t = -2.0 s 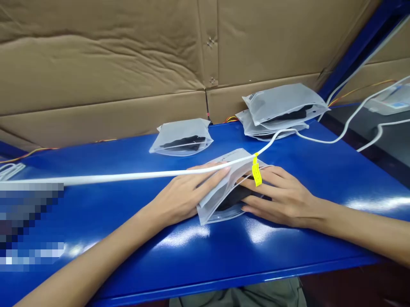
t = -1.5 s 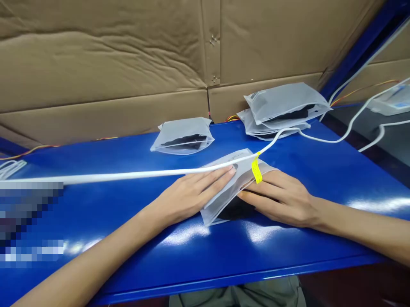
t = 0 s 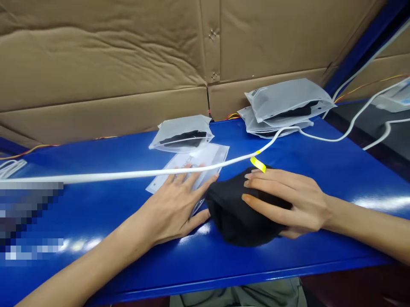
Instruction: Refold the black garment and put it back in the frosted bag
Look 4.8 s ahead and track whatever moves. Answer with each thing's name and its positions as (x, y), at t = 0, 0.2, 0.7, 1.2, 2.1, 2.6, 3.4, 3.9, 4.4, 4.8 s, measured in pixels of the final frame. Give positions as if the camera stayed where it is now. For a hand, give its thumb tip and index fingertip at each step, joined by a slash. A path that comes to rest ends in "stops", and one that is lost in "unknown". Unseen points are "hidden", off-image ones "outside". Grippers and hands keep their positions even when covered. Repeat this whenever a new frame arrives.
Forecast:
black garment: (247, 209) (243, 192) (242, 191) (246, 187) (249, 186) (244, 187) (245, 185) (245, 180) (232, 176) (229, 171)
frosted zip bag with logo: (191, 175) (167, 178) (145, 190) (122, 191) stops
left hand: (209, 209)/(218, 177) (199, 191)/(197, 170) (183, 181)/(180, 166) (169, 159)/(150, 153) (225, 215)/(207, 220) (222, 217)/(227, 210) (231, 231)/(234, 201) (224, 219)/(223, 204) (195, 177)/(188, 181) (184, 164)/(188, 149)
right hand: (269, 223)/(243, 204) (252, 207)/(239, 187) (252, 203)/(238, 183) (258, 215)/(239, 176) (261, 155)/(254, 148) (258, 163)/(258, 148) (267, 174)/(254, 170) (265, 159)/(266, 144) (281, 154)/(280, 141) (273, 149)/(275, 138)

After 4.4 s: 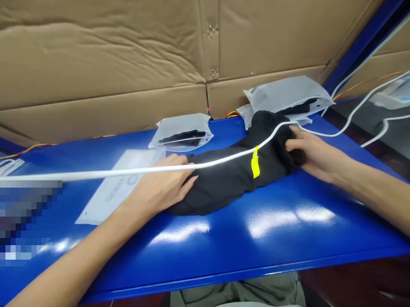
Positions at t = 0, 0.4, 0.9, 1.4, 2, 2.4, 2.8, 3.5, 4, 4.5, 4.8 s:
black garment: (231, 173) (227, 168) (226, 168) (227, 167) (227, 168) (230, 172) (244, 200) (242, 211) (242, 213) (241, 210) (238, 208)
left hand: (194, 175)/(187, 179) (183, 162)/(186, 147) (177, 152)/(179, 149) (184, 149)/(177, 152) (180, 151)/(168, 160) (186, 181)/(173, 185) (150, 255)/(144, 250) (212, 200)/(222, 172) (210, 199)/(220, 169) (212, 227)/(229, 188) (203, 219)/(224, 189)
right hand: (279, 151)/(278, 138) (272, 147)/(273, 136) (269, 140)/(273, 137) (272, 140)/(277, 138) (278, 136)/(274, 139) (283, 154)/(292, 158) (375, 206)/(358, 218) (254, 186)/(243, 163) (251, 197)/(237, 168) (252, 198)/(236, 168) (256, 199)/(236, 170)

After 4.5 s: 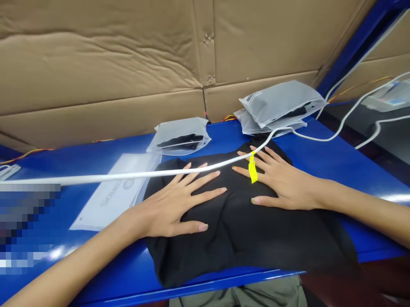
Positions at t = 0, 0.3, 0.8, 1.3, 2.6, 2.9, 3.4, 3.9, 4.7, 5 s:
black garment: (238, 213) (236, 211) (235, 211) (236, 212) (233, 209) (233, 208) (231, 220) (234, 204) (222, 197) (223, 196)
left hand: (210, 231)/(227, 191) (201, 223)/(222, 193) (200, 217)/(220, 192) (200, 219)/(221, 192) (186, 250)/(190, 253) (179, 258)/(174, 251) (188, 262)/(164, 248) (184, 187)/(188, 188) (181, 175)/(183, 177) (184, 175)/(187, 176)
right hand: (250, 201)/(233, 171) (254, 202)/(234, 174) (253, 220)/(243, 221) (260, 227)/(253, 227) (271, 231)/(274, 236) (269, 228)/(256, 228) (332, 279)/(278, 254) unknown

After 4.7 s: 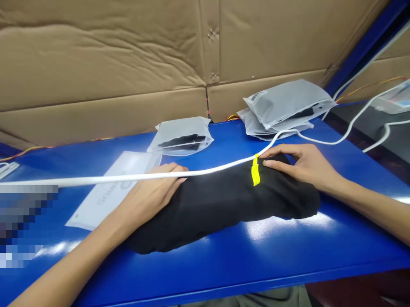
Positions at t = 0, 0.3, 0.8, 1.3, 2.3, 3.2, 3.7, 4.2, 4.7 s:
black garment: (225, 200) (226, 199) (228, 200) (229, 200) (245, 202) (218, 213) (210, 203) (216, 201) (220, 200)
left hand: (183, 176)/(185, 179) (186, 177)/(189, 177) (187, 178)/(191, 178) (187, 178)/(193, 176) (212, 250)/(233, 207) (205, 188)/(200, 157) (189, 180)/(193, 152) unknown
right hand: (261, 163)/(259, 161) (264, 159)/(261, 160) (266, 160)/(264, 159) (262, 176)/(266, 168) (280, 171)/(261, 163) (256, 221)/(232, 199) (260, 200)/(238, 181) (257, 192)/(236, 176) (263, 183)/(240, 178)

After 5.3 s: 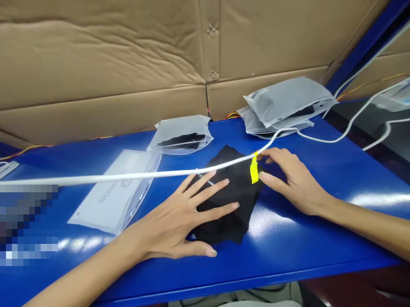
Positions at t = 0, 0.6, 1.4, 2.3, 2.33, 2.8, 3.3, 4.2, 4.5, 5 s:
black garment: (225, 196) (233, 194) (231, 203) (230, 204) (230, 204) (229, 195) (232, 200) (234, 224) (240, 247) (239, 259)
frosted zip bag with logo: (117, 191) (117, 191) (117, 191) (117, 191) (117, 191) (117, 191) (118, 190) (187, 180) (196, 178) (213, 179)
left hand: (218, 262)/(240, 208) (225, 253)/(244, 206) (211, 208)/(232, 205) (222, 226)/(231, 190) (220, 220)/(230, 190) (218, 224)/(220, 180) (172, 176)/(160, 160) (183, 203)/(215, 191) (198, 205)/(215, 198) (212, 211)/(230, 194)
right hand: (256, 175)/(250, 163) (257, 183)/(261, 167) (250, 214)/(240, 220) (247, 213)/(232, 216) (248, 212)/(233, 216) (254, 201)/(246, 204) (261, 194)/(236, 194) (261, 235)/(241, 229) (260, 253)/(245, 246) (257, 272)/(252, 284)

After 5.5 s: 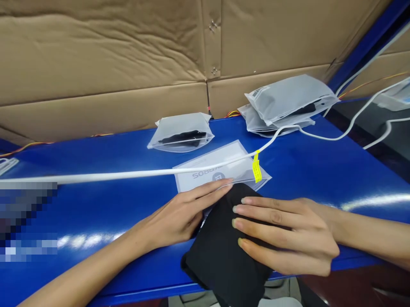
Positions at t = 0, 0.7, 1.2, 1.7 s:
black garment: (231, 243) (225, 237) (226, 225) (230, 209)
frosted zip bag with logo: (220, 174) (214, 169) (213, 170) (230, 164)
left hand: (198, 206)/(238, 189) (195, 204)/(229, 202) (197, 199)/(223, 207) (199, 197)/(216, 188)
right hand: (252, 251)/(241, 247) (254, 220)/(238, 216) (260, 199)/(227, 195) (265, 188)/(241, 186)

